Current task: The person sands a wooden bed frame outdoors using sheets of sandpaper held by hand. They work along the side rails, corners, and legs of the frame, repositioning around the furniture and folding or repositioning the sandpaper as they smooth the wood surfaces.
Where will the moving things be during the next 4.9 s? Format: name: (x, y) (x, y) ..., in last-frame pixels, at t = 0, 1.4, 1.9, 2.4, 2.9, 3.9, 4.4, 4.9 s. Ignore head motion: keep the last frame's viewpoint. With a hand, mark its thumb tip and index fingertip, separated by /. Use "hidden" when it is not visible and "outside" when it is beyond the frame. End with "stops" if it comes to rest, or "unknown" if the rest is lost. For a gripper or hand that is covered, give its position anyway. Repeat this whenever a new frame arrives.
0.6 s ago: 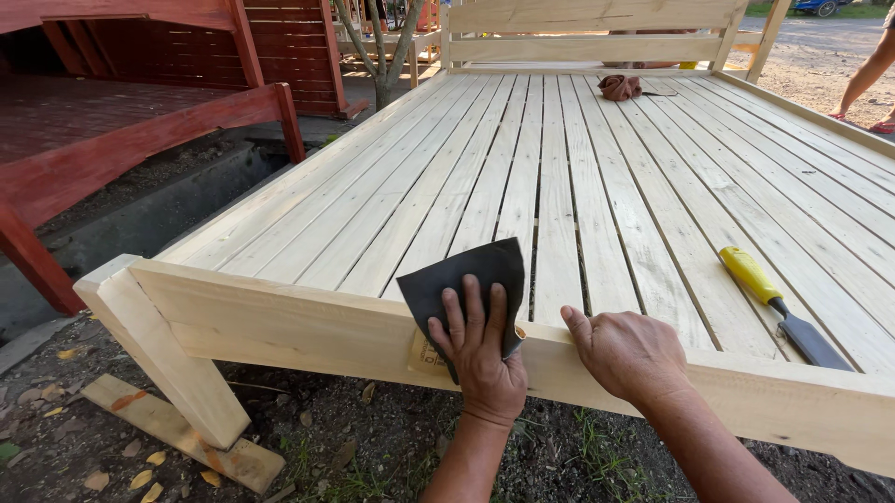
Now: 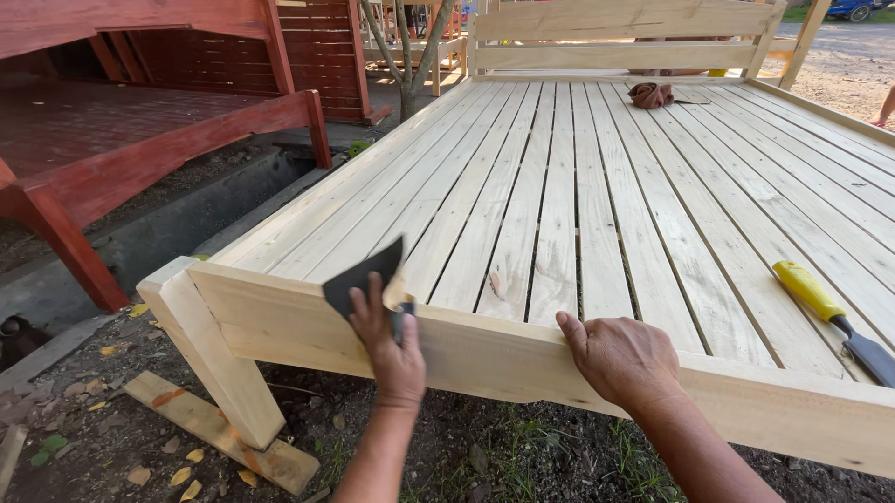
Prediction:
folded black and tan sandpaper sheet: (369, 291) (637, 365) (665, 376) (715, 382) (671, 372) (868, 328) (888, 343) outside
yellow-handled chisel: (839, 321) (856, 323) outside outside outside stops
left hand: (407, 315)/(385, 281) (717, 353)/(701, 390) (745, 363)/(720, 405) (814, 360)/(782, 413) (744, 350)/(724, 397) outside/(832, 250) (887, 284)/(844, 283) outside
right hand: (561, 315)/(597, 370) (770, 356)/(797, 345) (788, 331)/(790, 333) (837, 279)/(833, 275) (815, 278)/(789, 277) outside/(852, 270) outside outside

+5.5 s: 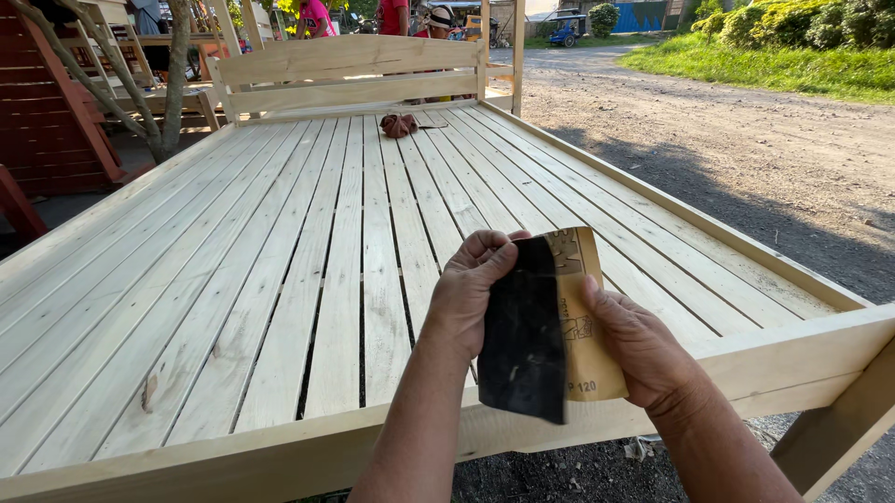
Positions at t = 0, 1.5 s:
left hand: (516, 249)/(514, 246) (511, 282)/(505, 311)
right hand: (596, 282)/(557, 297) (613, 291)/(557, 324)

